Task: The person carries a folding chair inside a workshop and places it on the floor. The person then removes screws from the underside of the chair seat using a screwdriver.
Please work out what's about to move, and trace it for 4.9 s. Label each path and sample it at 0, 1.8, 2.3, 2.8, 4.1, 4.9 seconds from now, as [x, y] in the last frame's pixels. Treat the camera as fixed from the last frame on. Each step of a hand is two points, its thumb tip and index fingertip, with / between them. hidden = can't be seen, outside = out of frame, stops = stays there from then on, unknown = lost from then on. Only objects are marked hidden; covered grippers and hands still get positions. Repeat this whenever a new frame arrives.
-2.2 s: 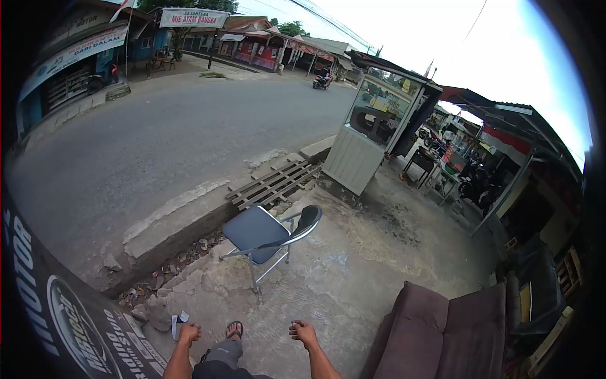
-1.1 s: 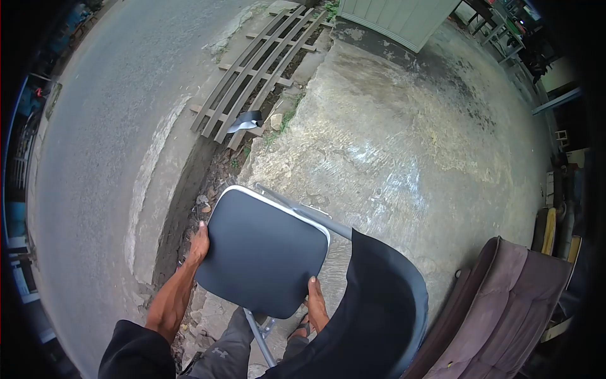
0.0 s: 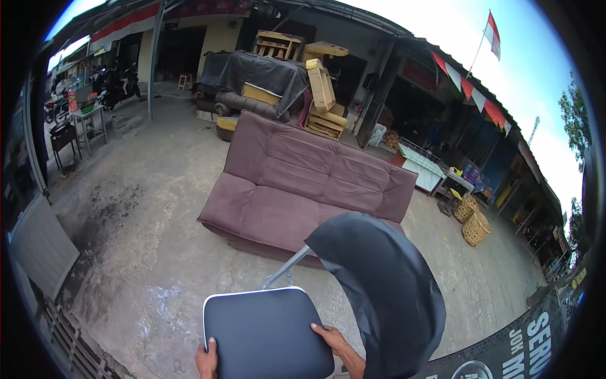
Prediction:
folding chair with black padded seat: [289, 327] [491, 238] [462, 199] [438, 172] [373, 104] [353, 82]
left hand: [211, 340]/[209, 346] [480, 219]/[475, 225] unknown
right hand: [314, 325]/[316, 331] [504, 245]/[500, 251] unknown

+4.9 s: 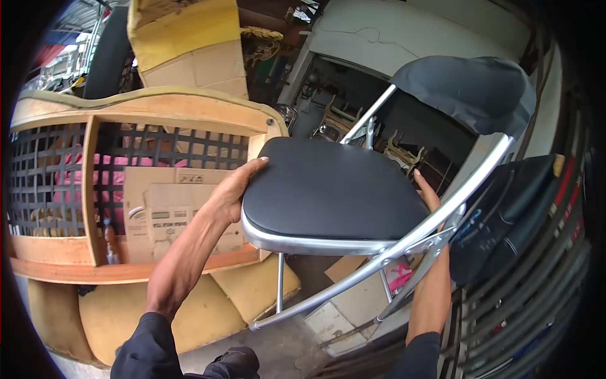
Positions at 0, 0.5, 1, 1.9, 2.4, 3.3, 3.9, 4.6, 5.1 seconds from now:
folding chair with black padded seat: [355, 197] [373, 174] [377, 173] [356, 160] [355, 176] [344, 217] stops
left hand: [261, 156]/[273, 169] [334, 149]/[337, 159] [352, 158]/[350, 166] [349, 158]/[341, 167] [358, 181]/[355, 190] [349, 231]/[348, 240] [347, 236]/[345, 243] [369, 214]/[369, 214] [355, 214]/[355, 213]
right hand: [418, 171]/[401, 193] [407, 166]/[398, 179] [400, 170]/[396, 177] [367, 160]/[364, 165] [355, 170]/[353, 175] [342, 210]/[340, 213] [334, 210]/[332, 212] [323, 229]/[322, 229] [328, 227]/[326, 227]

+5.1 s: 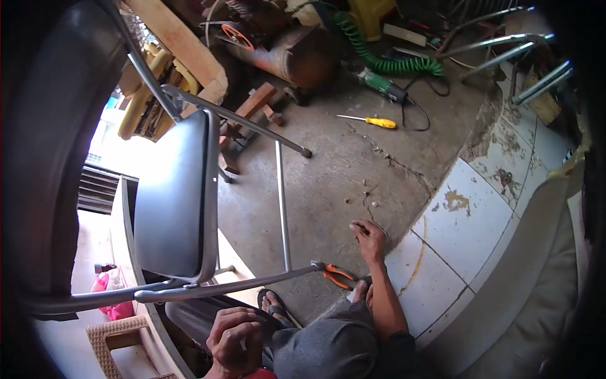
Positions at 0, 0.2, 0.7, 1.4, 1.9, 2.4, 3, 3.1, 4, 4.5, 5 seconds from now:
folding chair with black padded seat: [177, 199] [177, 199] [177, 199] [177, 199] [183, 201] [186, 206] [150, 209] [152, 213] [197, 157] [295, 165] [314, 178]
left hand: [257, 328]/[252, 326] [262, 324]/[260, 320] [263, 324]/[263, 315] [132, 272]/[129, 258] [128, 214]/[140, 218] [130, 211]/[142, 214] [124, 235]/[138, 237] [125, 239]/[140, 241] [168, 207]/[189, 197] [251, 208]/[271, 201] [272, 223]/[293, 217]
right hand: [354, 226]/[356, 221] [372, 233]/[375, 230] [350, 242]/[355, 232] [325, 228]/[325, 230] [302, 227]/[303, 227] [290, 198]/[282, 209] [242, 193]/[245, 197] [232, 203]/[239, 205] [130, 116]/[145, 113] [153, 68]/[187, 49] [150, 111]/[178, 76]

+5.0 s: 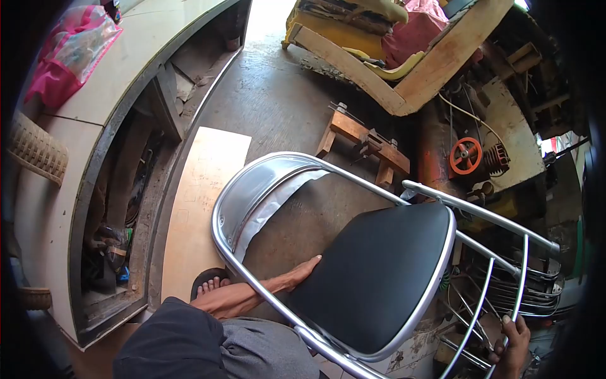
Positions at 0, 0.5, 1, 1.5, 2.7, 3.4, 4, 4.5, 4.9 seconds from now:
folding chair with black padded seat: [379, 277] [368, 259] [356, 257] [335, 258] [309, 247] [315, 249] [310, 244] [317, 247] [318, 247]
left hand: [319, 256]/[327, 266] [316, 261]/[325, 270] [332, 285]/[336, 293] [236, 306]/[233, 299] [224, 295]/[218, 282] [239, 306]/[232, 305] [256, 263]/[262, 259] [268, 273]/[274, 266] [285, 294]/[277, 266]
right hand: [507, 320]/[507, 317] [508, 286]/[512, 282] [473, 269]/[482, 261] [457, 272]/[462, 269] [328, 266]/[336, 251] [269, 235]/[270, 232] [312, 266]/[308, 255] [300, 288]/[300, 281] [303, 289]/[300, 280]

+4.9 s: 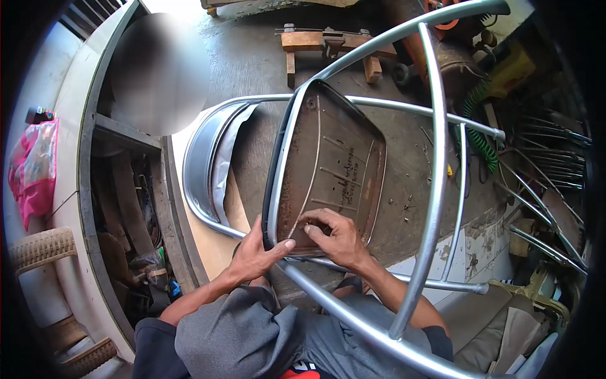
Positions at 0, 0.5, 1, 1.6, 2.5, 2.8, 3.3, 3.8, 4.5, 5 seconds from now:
folding chair with black padded seat: [324, 172] [330, 170] [328, 167] [330, 168] [329, 171] [331, 170] [331, 172] [333, 173] [341, 186] [336, 192]
small metal screw: [308, 226] hidden hidden [292, 227] [294, 230] [295, 228] [296, 231] [296, 232] hidden hidden
left hand: [290, 242]/[278, 213] [275, 230]/[280, 218] [284, 224]/[285, 213] [284, 231]/[284, 216] [258, 225]/[278, 227] [257, 221]/[279, 225] [257, 220]/[282, 226] [261, 221]/[284, 222] [261, 220]/[284, 223] [261, 226]/[283, 228]
right hand: [309, 228]/[305, 218] [289, 248]/[281, 241] [288, 249]/[281, 242] [301, 230]/[295, 221] [303, 224]/[298, 218] [303, 222]/[297, 217] [302, 226]/[297, 220] [313, 220]/[309, 215] [459, 115]/[425, 132] [457, 122]/[416, 132]

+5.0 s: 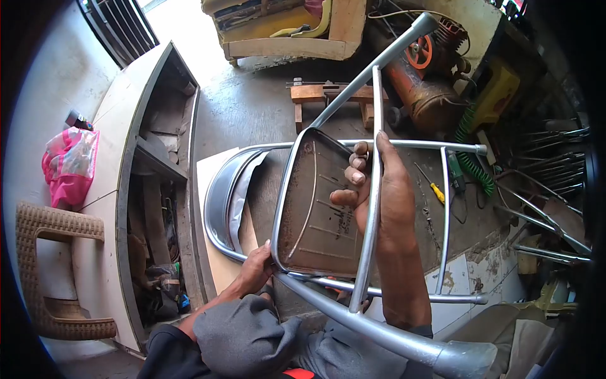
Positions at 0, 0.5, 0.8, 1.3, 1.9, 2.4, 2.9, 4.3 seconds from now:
folding chair with black padded seat: [320, 204] [320, 204] [320, 202] [321, 200] [324, 202] [320, 202] [317, 202] [333, 208]
left hand: [267, 240]/[285, 244] [266, 238]/[288, 242] [286, 255]/[289, 247] [285, 258]/[285, 248] [285, 258]/[288, 245] [286, 260]/[288, 242] [287, 259]/[286, 245] [277, 256]/[277, 252]
right hand: [386, 135]/[358, 148] [388, 137]/[357, 149] [387, 137]/[358, 149] [388, 135]/[354, 146] [298, 250]/[297, 242] [292, 247]/[290, 242] [293, 252]/[290, 241] [458, 207]/[462, 202]

